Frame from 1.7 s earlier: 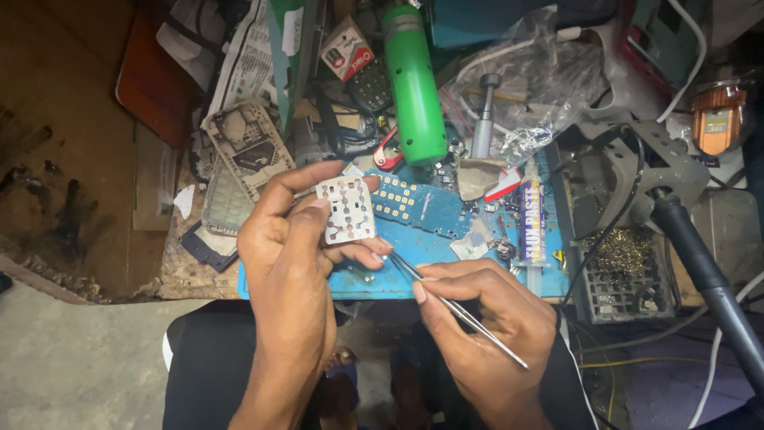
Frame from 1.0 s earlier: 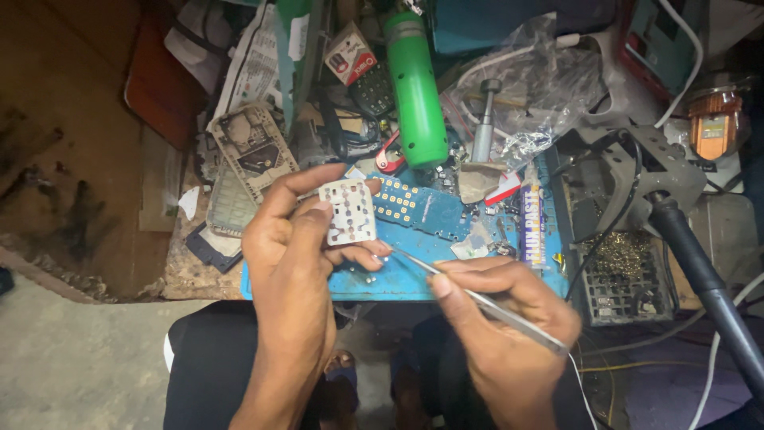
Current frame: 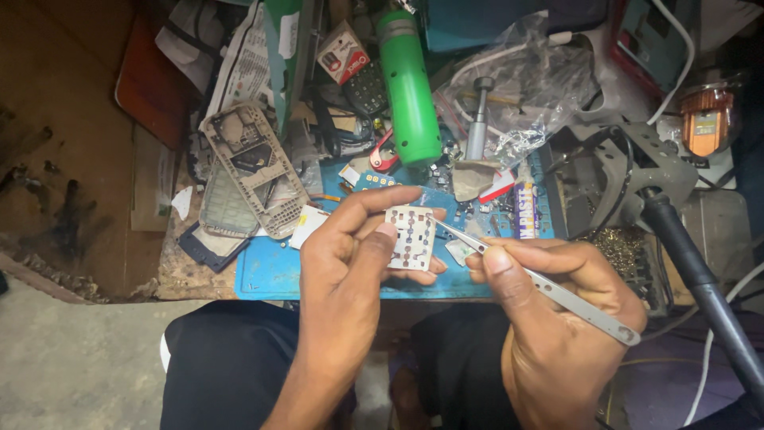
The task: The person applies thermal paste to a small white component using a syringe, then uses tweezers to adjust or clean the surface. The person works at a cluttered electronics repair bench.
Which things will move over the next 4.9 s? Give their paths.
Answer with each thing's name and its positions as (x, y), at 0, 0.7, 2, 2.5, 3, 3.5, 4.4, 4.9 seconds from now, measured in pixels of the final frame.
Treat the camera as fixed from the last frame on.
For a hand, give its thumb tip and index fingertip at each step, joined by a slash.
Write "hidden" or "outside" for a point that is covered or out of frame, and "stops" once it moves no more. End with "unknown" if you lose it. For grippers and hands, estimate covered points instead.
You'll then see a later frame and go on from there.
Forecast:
metal tweezers: (535, 281) (541, 275) (531, 285) (528, 287) (525, 292) (524, 291) (518, 296) (520, 296)
right hand: (496, 258)/(509, 252) (503, 253)/(512, 247) (491, 261)/(508, 258) (485, 264)/(505, 263) (479, 274)/(500, 267) (481, 270)/(500, 263) (474, 274)/(491, 264) (474, 271)/(492, 270)

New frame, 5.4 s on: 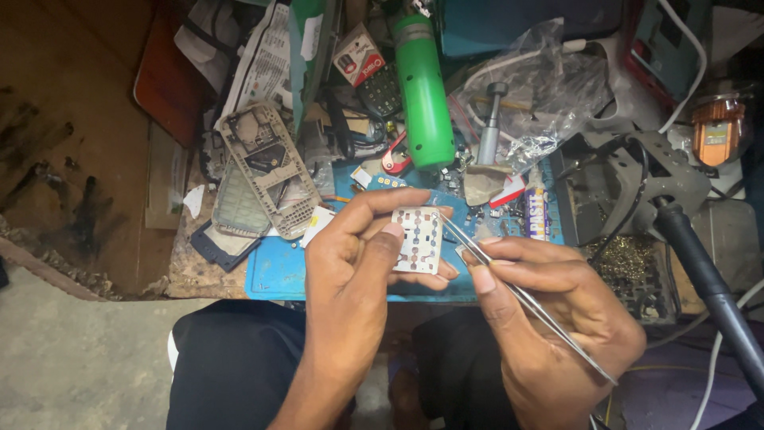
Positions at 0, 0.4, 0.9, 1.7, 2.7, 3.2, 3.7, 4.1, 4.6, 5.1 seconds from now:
white keypad dome sheet: (417, 240) (416, 240) (385, 223) (323, 211) (327, 211) (360, 217) (419, 241) (428, 249) stops
metal tweezers: (529, 301) (526, 302) (544, 294) (461, 294) (463, 291) (518, 289) (534, 286) (537, 280) stops
left hand: (392, 219)/(422, 196) (394, 219)/(421, 195) (360, 209)/(384, 180) (295, 197)/(319, 169) (298, 198)/(324, 170) (337, 202)/(355, 173) (401, 226)/(422, 203) (412, 231)/(432, 208) stops
right hand: (483, 274)/(503, 267) (483, 275)/(502, 269) (499, 270)/(517, 269) (428, 284)/(437, 269) (428, 280)/(436, 268) (484, 271)/(495, 266) (498, 270)/(505, 262) (505, 263)/(513, 258) (510, 260)/(514, 258) (517, 254)/(516, 258)

